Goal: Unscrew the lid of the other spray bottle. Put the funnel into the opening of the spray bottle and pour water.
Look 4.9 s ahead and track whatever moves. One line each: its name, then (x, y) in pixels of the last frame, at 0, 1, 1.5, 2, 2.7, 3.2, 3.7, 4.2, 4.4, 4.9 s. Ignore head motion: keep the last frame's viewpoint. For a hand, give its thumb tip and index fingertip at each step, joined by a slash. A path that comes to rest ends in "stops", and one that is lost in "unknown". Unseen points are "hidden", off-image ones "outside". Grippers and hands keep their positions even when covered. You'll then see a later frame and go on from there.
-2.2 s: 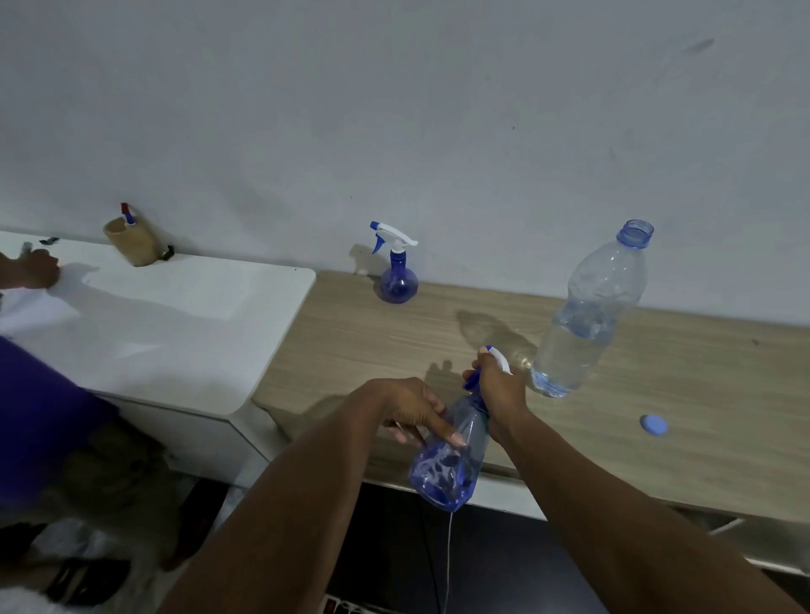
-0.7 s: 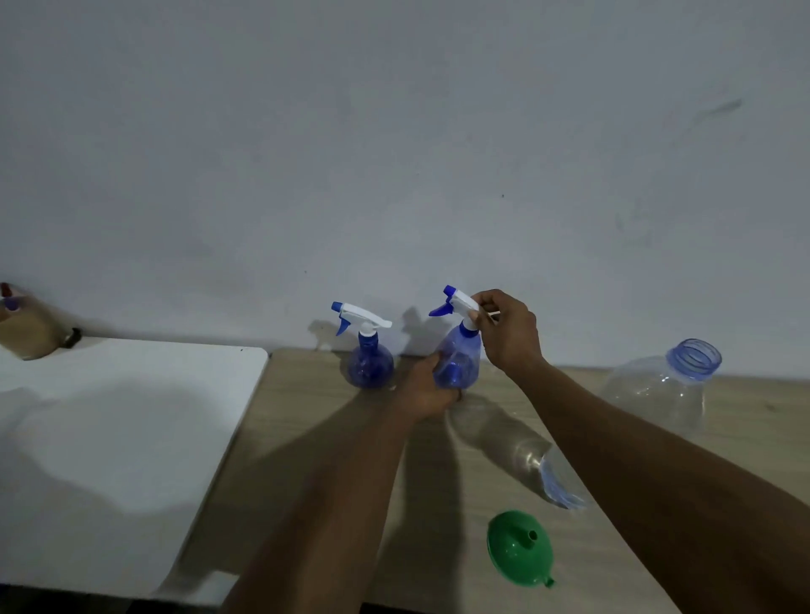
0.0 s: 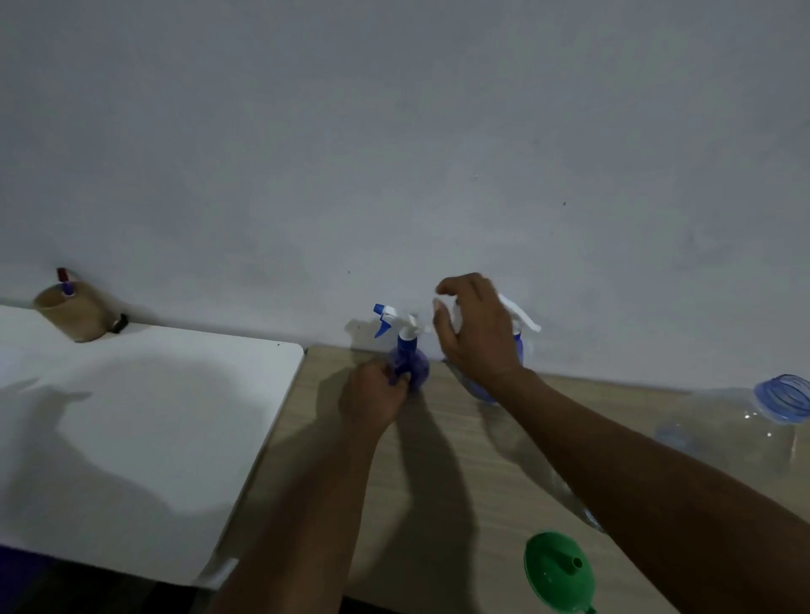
round dark-blue spray bottle: (408, 367) (436, 498) (445, 520) (448, 516) (452, 516) (456, 519) stops
white and blue spray nozzle with tube: (399, 320) (431, 450) (441, 481) (445, 488) (457, 511) (461, 517) (566, 484) (640, 495) (626, 489) (546, 548)
left hand: (404, 373)/(397, 381) (445, 508)/(442, 478) (434, 533)/(443, 500) (437, 530)/(442, 494) (443, 531)/(449, 503) (456, 532)/(454, 504) (479, 534)/(455, 497) stops
right hand: (440, 303)/(442, 291) (449, 461)/(451, 449) (440, 492)/(455, 467) (447, 505)/(452, 463) (449, 534)/(446, 462) (460, 513)/(450, 463) (523, 448)/(535, 420) (580, 431)/(597, 413) (564, 427)/(584, 408) (524, 495)/(535, 509)

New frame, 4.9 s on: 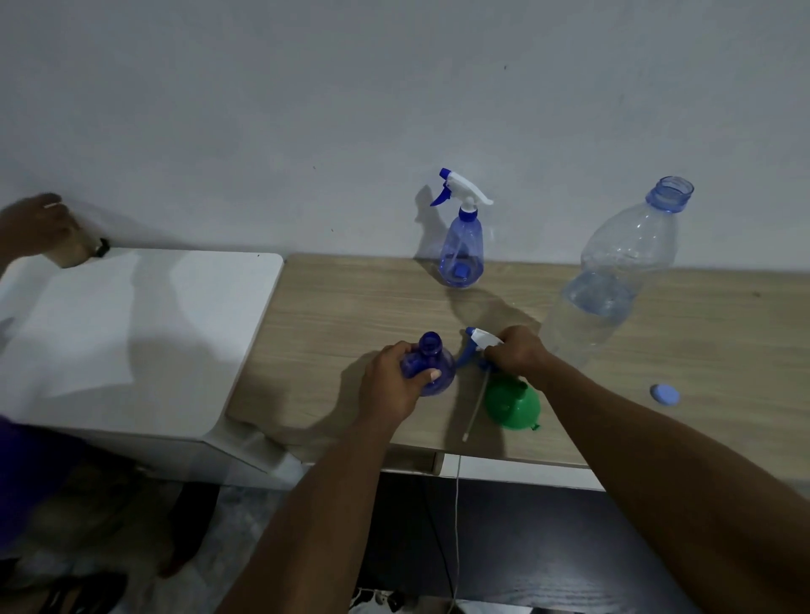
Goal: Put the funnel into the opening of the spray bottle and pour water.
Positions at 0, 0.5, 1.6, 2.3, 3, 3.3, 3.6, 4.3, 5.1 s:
round dark-blue spray bottle: (429, 367) (430, 367) (434, 371) (436, 374) (436, 375) (435, 378) (437, 379) (447, 378) (448, 377)
white and blue spray nozzle with tube: (482, 342) (491, 347) (507, 377) stops
green plastic funnel: (513, 403) (513, 403) (521, 378) (476, 317) (443, 318) (442, 329) (442, 332) (454, 332) (454, 332)
large clear plastic water bottle: (609, 281) (609, 281) (609, 281) (609, 281) (609, 281) (609, 281) (609, 281) (609, 281) (597, 293)
left hand: (441, 374)/(424, 351) (441, 372)/(422, 354) (446, 377)/(429, 354) (449, 380)/(427, 362) (449, 381)/(430, 360) (445, 381)/(427, 356) (442, 383)/(430, 355) (463, 383)/(442, 357) (459, 384)/(443, 356)
right hand: (483, 348)/(492, 359) (485, 351)/(505, 336) (509, 375)/(517, 349) (481, 301)/(478, 296) (440, 347)/(467, 320) (441, 364)/(467, 332) (443, 368)/(462, 327) (590, 302)/(654, 300) (568, 299)/(614, 273)

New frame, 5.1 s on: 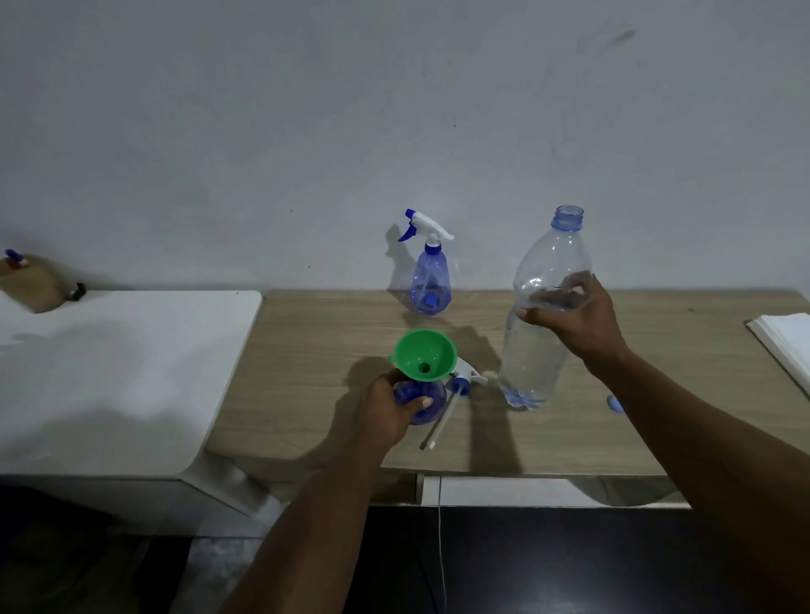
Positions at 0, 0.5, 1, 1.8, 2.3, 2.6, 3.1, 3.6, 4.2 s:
large clear plastic water bottle: (544, 313) (542, 340) (551, 346) (547, 351) (544, 352) (544, 351) (545, 351) (546, 352) (542, 330)
right hand: (521, 319)/(558, 295) (523, 362)/(528, 307) (537, 365)/(521, 309) (542, 366)/(519, 311) (538, 364)/(514, 311) (540, 363)/(514, 310) (541, 362)/(516, 309) (540, 365)/(516, 311) (520, 341)/(552, 296)

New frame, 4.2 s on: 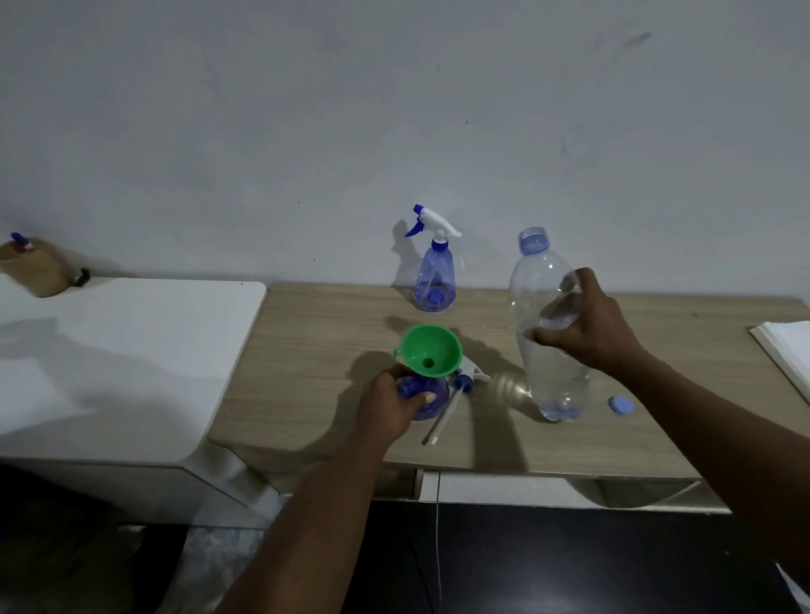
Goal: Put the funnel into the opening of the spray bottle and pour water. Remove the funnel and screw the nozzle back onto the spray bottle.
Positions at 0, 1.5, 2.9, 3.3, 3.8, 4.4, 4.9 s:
round dark-blue spray bottle: (424, 395) (426, 397) (423, 394) (408, 394) (409, 394) (416, 388) (417, 388)
white and blue spray nozzle with tube: (470, 371) (470, 371) (470, 371) (458, 358) (452, 360) (469, 253) (421, 305)
green plastic funnel: (429, 351) (426, 345) (484, 417) stops
large clear plastic water bottle: (548, 329) (565, 306) stops
left hand: (436, 399)/(417, 376) (427, 402)/(414, 379) (435, 400)/(415, 381) (419, 400)/(400, 383) (421, 399)/(401, 381) (426, 392)/(407, 378) (426, 394)/(411, 374)
right hand: (527, 339)/(560, 295) (423, 379)/(413, 316) (470, 395)/(491, 375) (455, 368)/(474, 360) (448, 373)/(465, 374) (458, 269)/(475, 257) (418, 323)/(428, 300)

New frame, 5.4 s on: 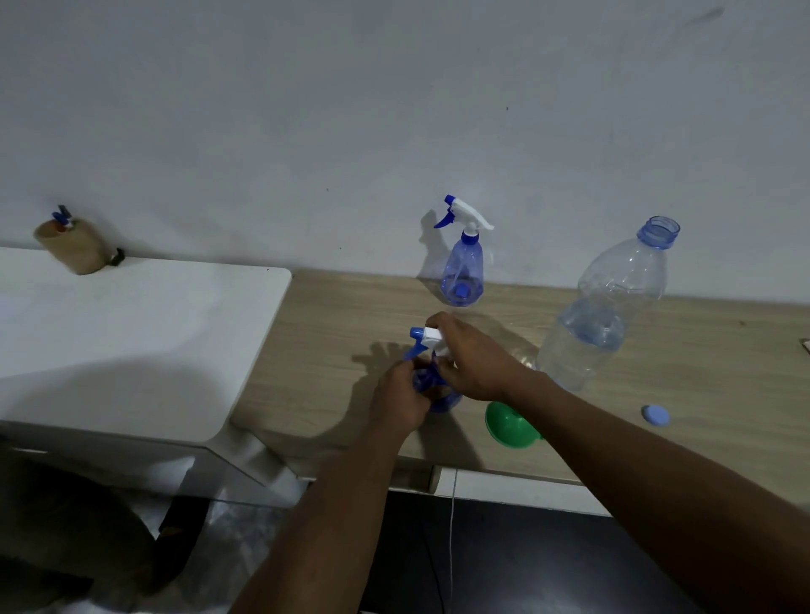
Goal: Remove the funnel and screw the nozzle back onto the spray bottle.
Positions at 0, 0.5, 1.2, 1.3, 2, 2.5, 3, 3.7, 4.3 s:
round dark-blue spray bottle: (438, 390) (439, 387) (437, 390) (440, 390) (442, 391) (441, 393) (441, 393) (475, 459) (476, 483)
white and blue spray nozzle with tube: (430, 339) (432, 325) (426, 338) (427, 339) (429, 338) (433, 339) (435, 341) (492, 358) (484, 379)
left hand: (441, 392)/(430, 363) (449, 389)/(432, 369) (439, 392)/(433, 371) (439, 396)/(434, 376) (444, 396)/(435, 370) (438, 397)/(437, 370) (446, 399)/(441, 372) (481, 441)/(479, 434) (473, 462)/(471, 459)
right hand: (438, 359)/(429, 334) (441, 349)/(439, 328) (437, 371)/(434, 341) (432, 367)/(436, 340) (431, 367)/(440, 340) (438, 368)/(441, 343) (440, 371)/(444, 344) (475, 361)/(468, 359) (465, 372)/(457, 386)

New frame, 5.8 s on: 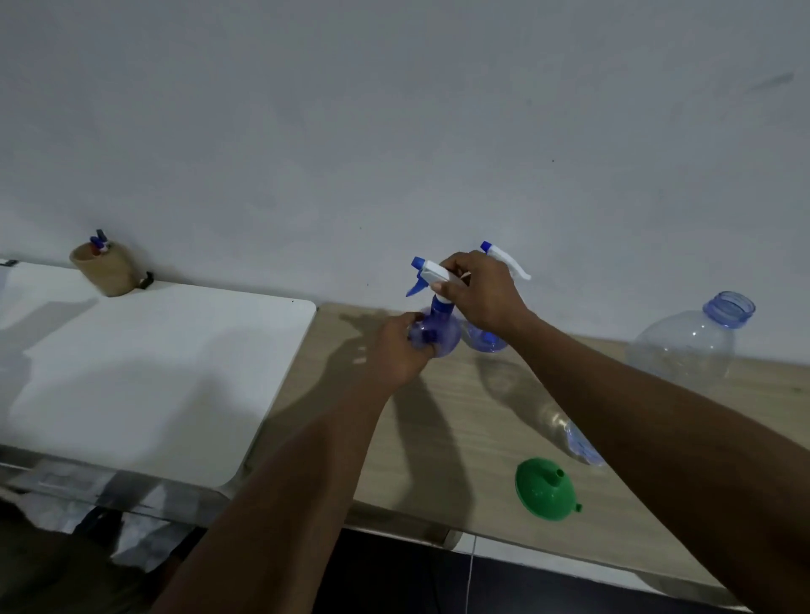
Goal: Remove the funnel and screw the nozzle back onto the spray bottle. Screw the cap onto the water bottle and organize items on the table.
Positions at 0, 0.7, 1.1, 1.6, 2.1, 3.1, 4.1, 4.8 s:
large clear plastic water bottle: (664, 367) (664, 367) (664, 367) (664, 367) (664, 367) (702, 379) (701, 381) (693, 384)
small blue bottle cap: hidden hidden hidden hidden hidden (708, 485) (809, 300) outside
left hand: (437, 348)/(431, 328) (439, 359)/(432, 330) (441, 368)/(437, 340) (485, 417)/(480, 396) (621, 439)/(606, 391) (729, 426)/(669, 372) (737, 406)/(678, 368) (738, 406)/(674, 372)
right hand: (436, 285)/(441, 279) (431, 291)/(431, 288) (436, 293)/(443, 271) (517, 365)/(508, 362) (673, 468)/(660, 461) (699, 493)/(696, 466) (776, 303)/(767, 290) (750, 289)/outside

